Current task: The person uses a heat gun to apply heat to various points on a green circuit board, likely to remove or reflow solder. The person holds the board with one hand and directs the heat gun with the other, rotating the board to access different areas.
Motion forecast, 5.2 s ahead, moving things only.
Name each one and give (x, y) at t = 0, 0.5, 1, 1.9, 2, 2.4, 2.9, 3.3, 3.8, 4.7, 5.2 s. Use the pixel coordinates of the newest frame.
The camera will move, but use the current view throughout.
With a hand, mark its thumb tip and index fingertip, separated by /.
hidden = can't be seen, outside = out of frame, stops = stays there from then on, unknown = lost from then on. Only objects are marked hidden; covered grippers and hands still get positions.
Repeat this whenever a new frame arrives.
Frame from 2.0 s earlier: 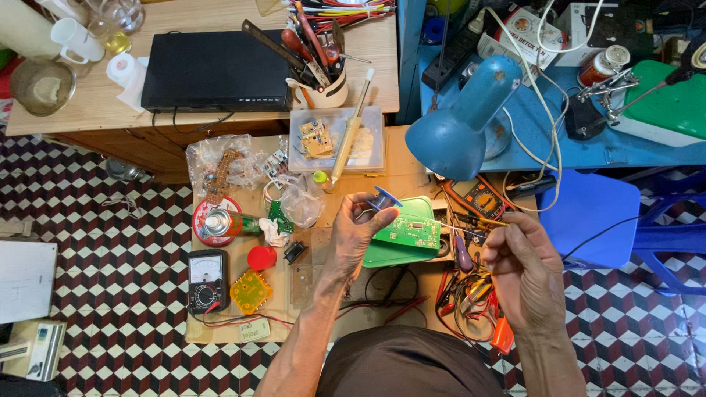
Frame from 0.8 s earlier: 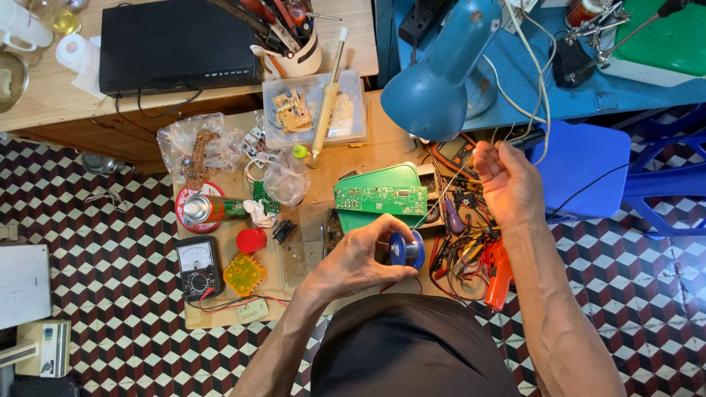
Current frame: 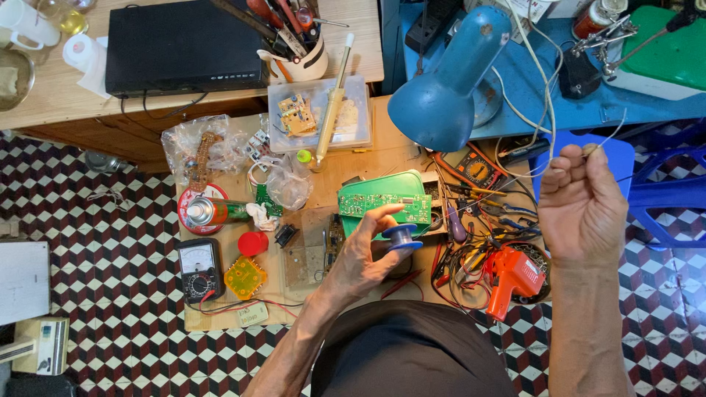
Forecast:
blue solder spool: (402, 238) (376, 210) (378, 220) (384, 222) (381, 222) (377, 223) (380, 223) (374, 217) (368, 229) (330, 247) (330, 252)
thin strand of solder wire: (507, 186) (507, 186) (509, 188) (409, 211) (410, 211) (406, 209) (406, 205) (391, 202) (378, 196) (326, 195) (341, 219)
left hand: (407, 252)/(402, 212) (383, 223)/(380, 198) (373, 220)/(386, 203) (381, 214)/(384, 205) (379, 215)/(384, 206) (377, 216)/(380, 207) (376, 215)/(384, 205) (383, 220)/(387, 206) (382, 231)/(386, 214) (341, 234)/(351, 220) (347, 243)/(357, 227)
right hand: (602, 153)/(591, 157) (613, 175)/(599, 185) (615, 170)/(603, 183) (413, 212)/(414, 208) (416, 212)/(415, 212) (415, 210)/(412, 214) (411, 207)/(411, 210) (398, 206)/(399, 201) (368, 182)/(372, 181) (369, 237)/(351, 220) (338, 207)/(346, 209)

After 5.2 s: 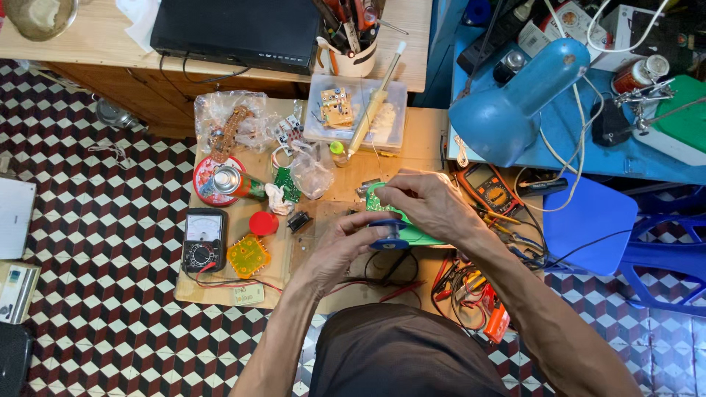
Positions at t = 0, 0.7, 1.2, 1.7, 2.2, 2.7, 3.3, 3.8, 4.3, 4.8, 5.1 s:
blue solder spool: (387, 234) (392, 294) (373, 257) (364, 242) (354, 226) stops
orange soldering gun: (498, 321) (498, 321) (498, 321) (498, 321) (539, 304) (536, 267) (470, 259) (462, 263) (459, 268) stops
thin strand of solder wire: (383, 207) (399, 251) (401, 267) (394, 244) (382, 223) (385, 215) (382, 236) stops
left hand: (384, 232)/(394, 219) (388, 295)/(399, 282) (390, 283)/(392, 267) (384, 249)/(388, 243) (375, 226)/(376, 227) (380, 217)/(377, 218) (377, 236)/(371, 238) stops
right hand: (385, 195)/(387, 200) (396, 166)/(404, 179) (414, 264)/(407, 262) (542, 308)/(538, 310) (518, 304)/(507, 311) (479, 280)/(487, 261) (441, 283)/(443, 276) (434, 288)/(434, 262) (440, 298)/(432, 284) stops

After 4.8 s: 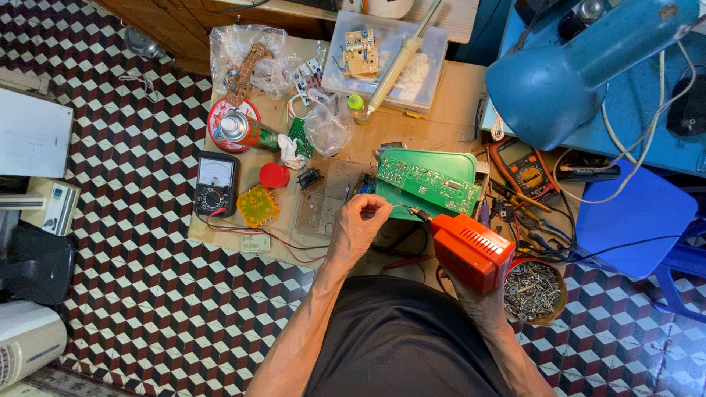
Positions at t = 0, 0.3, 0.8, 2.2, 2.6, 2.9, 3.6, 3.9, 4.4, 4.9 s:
orange soldering gun: (471, 251) (471, 253) (468, 251) (505, 251) (487, 224) (476, 217) (501, 225) (572, 258) (525, 227) (503, 216)
green circuit board: (428, 183) (428, 183) (428, 183) (441, 182) (436, 178) (431, 180) (434, 181) (436, 182) (428, 202) (446, 206)
left hand: (388, 207)/(385, 208) (389, 208)/(386, 208) (387, 208)/(383, 209) (391, 162)/(393, 163) (389, 159)/(392, 158) (384, 172)/(384, 172) (396, 203)/(398, 202) (403, 182)/(403, 188) (390, 178)/(395, 179) (408, 165)/(436, 173)
right hand: (449, 275)/(442, 257) (447, 274)/(443, 257) (449, 272)/(441, 256) (462, 254)/(473, 242) (449, 234)/(451, 229) (437, 232)/(441, 226) (456, 235)/(461, 229) (519, 253)/(525, 247) (486, 229)/(484, 231) (468, 228)/(467, 217)

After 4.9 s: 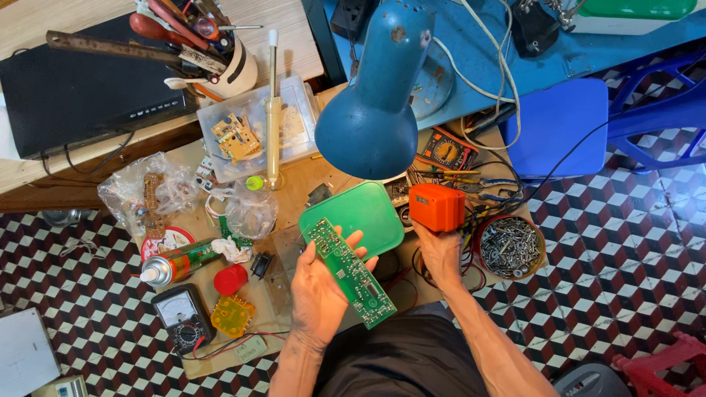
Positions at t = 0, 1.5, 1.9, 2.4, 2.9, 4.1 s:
orange soldering gun: (437, 207) (473, 247) (473, 251) (478, 256) (480, 258) (458, 256)
green circuit board: (351, 272) (360, 239) (360, 238) (362, 236) (363, 237) (367, 240)
left hand: (309, 244)/(340, 231) (332, 224)/(342, 211) (354, 216)/(352, 207) (366, 215)/(356, 205) (364, 211)/(354, 201) (348, 209)/(349, 205)
right hand: (417, 232)/(412, 221) (420, 257)/(429, 238) (424, 259)/(442, 233) (426, 264)/(442, 239) (427, 266)/(442, 240) (415, 280)/(417, 258)

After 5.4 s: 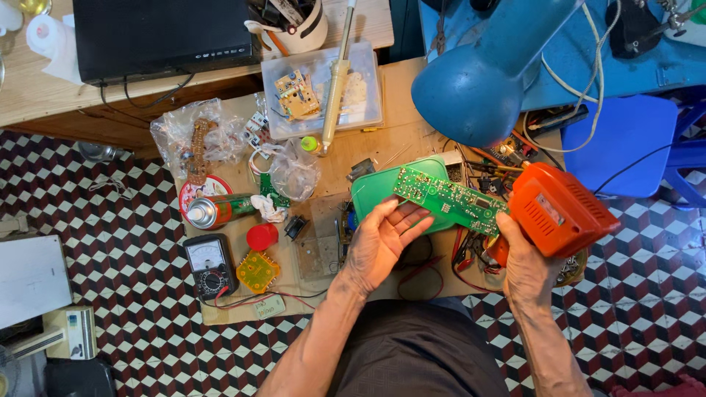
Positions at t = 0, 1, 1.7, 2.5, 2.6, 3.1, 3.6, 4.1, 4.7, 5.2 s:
orange soldering gun: (558, 211) (527, 184) (495, 274) (488, 279) (488, 279) (481, 277) (481, 273) stops
green circuit board: (452, 203) (430, 203) (421, 212) (419, 211) stops
left hand: (391, 202)/(407, 195) (382, 216)/(399, 210) (379, 222)/(394, 215) (374, 220)/(392, 215) (374, 219)/(393, 216) (376, 220)/(397, 211) (379, 223)/(396, 208) stops
right hand: (503, 217)/(528, 200) (481, 200)/(505, 180) (483, 275)/(461, 255) (450, 287)/(457, 260) (447, 292)/(457, 265) (442, 288)/(450, 263) (436, 290)/(432, 283) (437, 284)/(435, 281) stops

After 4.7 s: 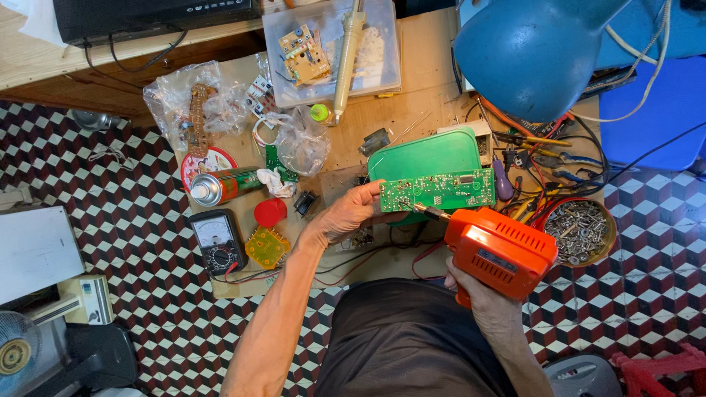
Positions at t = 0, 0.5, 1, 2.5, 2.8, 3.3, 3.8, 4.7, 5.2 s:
orange soldering gun: (500, 251) (499, 252) (500, 250) (559, 262) (570, 264) (576, 271) (584, 276) (593, 263) (542, 169)
thin strand of solder wire: hidden hidden hidden (379, 213) (379, 203) (411, 167) (437, 141) (402, 126) hidden
left hand: (390, 208)/(409, 185) (392, 206)/(410, 187) (392, 201)/(410, 187) (375, 219)/(372, 217) (370, 211)/(378, 211) (403, 173)/(405, 171) (434, 146)/(430, 144) (390, 133)/(390, 129) (325, 211)/(310, 193)
right hand: (452, 269)/(452, 262) (454, 264)/(454, 257) (461, 264)/(459, 247) (499, 265)/(504, 249) (510, 267)/(519, 247) (514, 270)/(524, 249) (525, 271)/(541, 249) (530, 261)/(538, 243) (509, 184)/(506, 183)

